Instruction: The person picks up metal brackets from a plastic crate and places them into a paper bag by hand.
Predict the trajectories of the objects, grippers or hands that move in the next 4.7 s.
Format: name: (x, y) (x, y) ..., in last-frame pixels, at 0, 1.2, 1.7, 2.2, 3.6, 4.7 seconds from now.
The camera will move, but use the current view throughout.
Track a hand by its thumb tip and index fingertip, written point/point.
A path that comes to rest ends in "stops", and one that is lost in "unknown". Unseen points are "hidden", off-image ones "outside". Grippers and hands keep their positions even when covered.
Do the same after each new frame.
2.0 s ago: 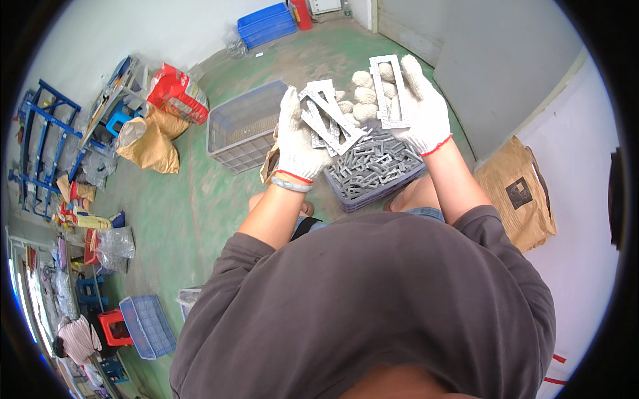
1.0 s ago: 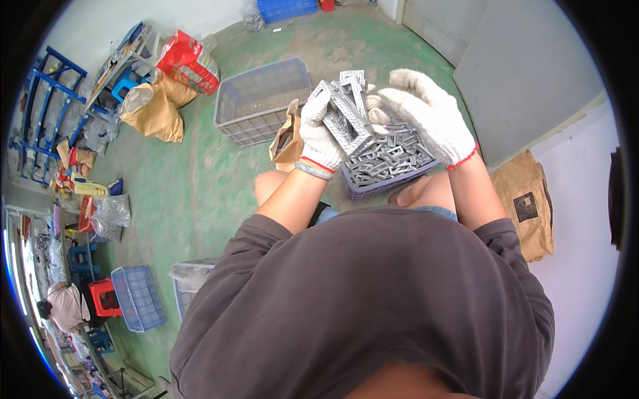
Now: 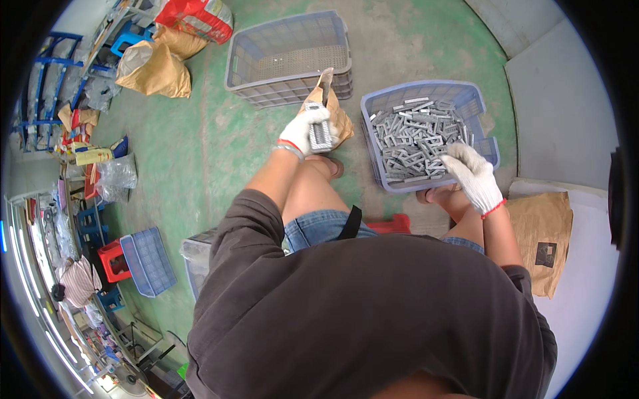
bunch of metal brackets: (319, 131) (307, 122) hidden hidden hidden hidden
bunch of metal brackets: hidden hidden hidden hidden (436, 134) (545, 204)
left hand: (323, 113)/(328, 116) (317, 112)/(290, 92) (321, 113)/(298, 101) (370, 159)/(359, 142) (385, 161)/(377, 164) (557, 202)/(548, 159)
right hand: (445, 161)/(447, 155) (443, 187)/(449, 183) (433, 169)/(430, 160) (417, 166)/(414, 158) (436, 138)/(432, 136) (541, 202)/(537, 162)

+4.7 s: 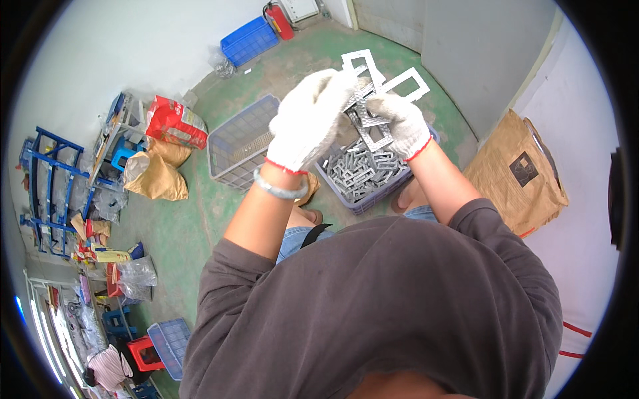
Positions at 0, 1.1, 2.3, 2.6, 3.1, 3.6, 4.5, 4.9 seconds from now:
bunch of metal brackets: (373, 98) (363, 105) (355, 108) (344, 113) (345, 124) (333, 133) (320, 131) (313, 135)
left hand: (346, 84)/(340, 76) (277, 81)/(321, 79) (337, 112)/(337, 101) (318, 105)/(333, 99) (315, 111)/(341, 107) (303, 111)/(325, 101) (281, 115)/(304, 104) (274, 120)/(307, 108)
right hand: (370, 100)/(353, 87) (373, 103)/(363, 95) (374, 117)/(354, 88) (385, 105)/(366, 80) (382, 77)/(361, 73) (365, 81)/(348, 74) (321, 114)/(341, 91) (320, 98)/(321, 114)

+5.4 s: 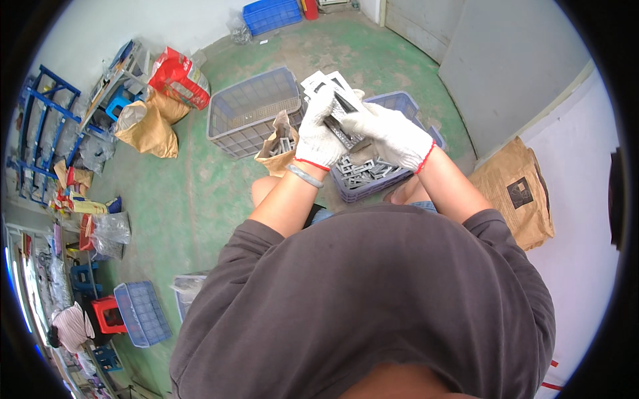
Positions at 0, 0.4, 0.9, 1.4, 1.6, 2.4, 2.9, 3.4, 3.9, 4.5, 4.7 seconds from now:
bunch of metal brackets: (339, 108) (353, 101) (349, 105) (350, 103) (347, 103) (329, 111) (294, 126) (273, 141) (281, 144) hidden hidden
left hand: (323, 93)/(343, 85) (318, 76)/(343, 80) (292, 82)/(344, 82) (314, 77)/(338, 79) (315, 77)/(333, 80) (290, 88)/(327, 83) (272, 108)/(292, 106) (283, 131)/(282, 133) (288, 148)/(270, 136) (284, 155)/(273, 149) (288, 156)/(277, 149)
right hand: (346, 118)/(338, 114) (350, 125)/(367, 85) (349, 133)/(365, 81) (360, 127)/(373, 86) (362, 121)/(367, 93) (347, 145)/(343, 85) (380, 130)/(378, 105) (413, 142)/(414, 128) (418, 148)/(418, 138) (411, 166)/(411, 159) (413, 170)/(410, 163)

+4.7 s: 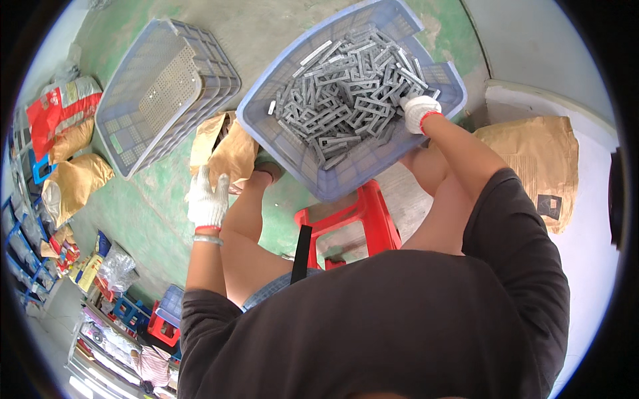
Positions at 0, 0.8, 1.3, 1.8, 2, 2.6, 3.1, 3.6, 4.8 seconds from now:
bunch of metal brackets: hidden hidden hidden hidden hidden hidden (402, 87) (415, 92) (359, 348)
left hand: (224, 178)/(204, 167) (247, 175)/(227, 161) (257, 176)/(236, 164) (265, 178)/(244, 163) (266, 180)/(246, 168) (279, 176)/(260, 167) (287, 179)/(270, 170) (300, 175)/(288, 163) (222, 385)/(316, 370)
right hand: (413, 121)/(407, 105) (395, 114)/(379, 100) (394, 106)/(386, 98) (402, 109)/(392, 101) (405, 107)/(396, 99) (410, 106)/(398, 97) (406, 101)/(404, 89) (412, 92)/(412, 89) outside/(432, 313)

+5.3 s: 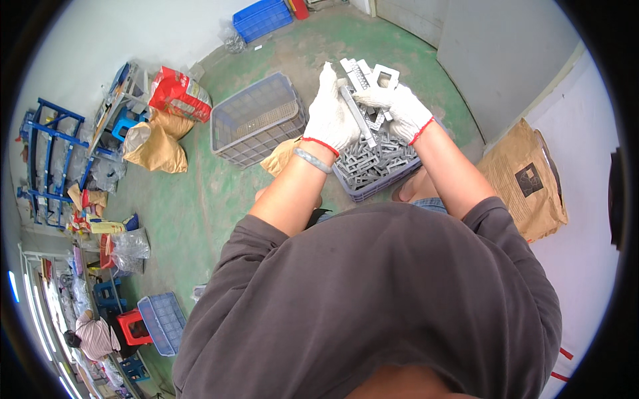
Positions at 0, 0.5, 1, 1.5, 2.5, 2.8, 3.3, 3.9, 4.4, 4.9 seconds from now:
bunch of metal brackets: (365, 98) (380, 99) (388, 90) (409, 80) (361, 102) (351, 104) (349, 102) (343, 105) (341, 107) (336, 113)
left hand: (326, 65)/(362, 68) (372, 84)/(379, 82) (366, 75)/(368, 77) (272, 65)/(327, 60) (310, 76)/(335, 68) (301, 78)/(324, 75) (280, 86)/(322, 69) (286, 89)/(321, 77) (290, 89)/(315, 82) (278, 94)/(331, 84)
right hand: (360, 94)/(353, 79) (373, 90)/(371, 81) (378, 86)/(380, 75) (418, 81)/(390, 67) (368, 106)/(359, 92) (374, 100)/(357, 89) (389, 101)/(372, 92) (365, 100)/(358, 78) (376, 88)/(362, 69) (354, 98)/(342, 79)

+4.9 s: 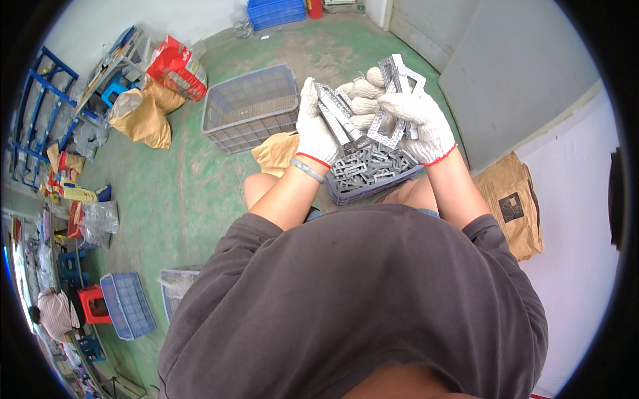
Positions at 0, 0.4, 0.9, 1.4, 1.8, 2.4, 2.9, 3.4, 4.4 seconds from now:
bunch of metal brackets: (359, 110) (357, 114) (356, 118) (344, 113) (340, 110) (342, 110) (343, 107) (340, 107) (355, 143)
left hand: (303, 79)/(356, 82) (301, 82)/(351, 83) (312, 86)/(347, 83) (298, 88)/(349, 84) (290, 86)/(345, 79) (289, 86)/(342, 80) (293, 85)/(330, 77) (294, 85)/(330, 76) (353, 118)/(363, 114)
right hand: (386, 99)/(376, 79) (381, 90)/(382, 79) (362, 89)/(361, 84) (391, 84)/(388, 74) (365, 135)/(368, 103) (367, 132)/(368, 106) (377, 112)/(376, 82) (382, 103)/(371, 76) (357, 124)/(350, 115)

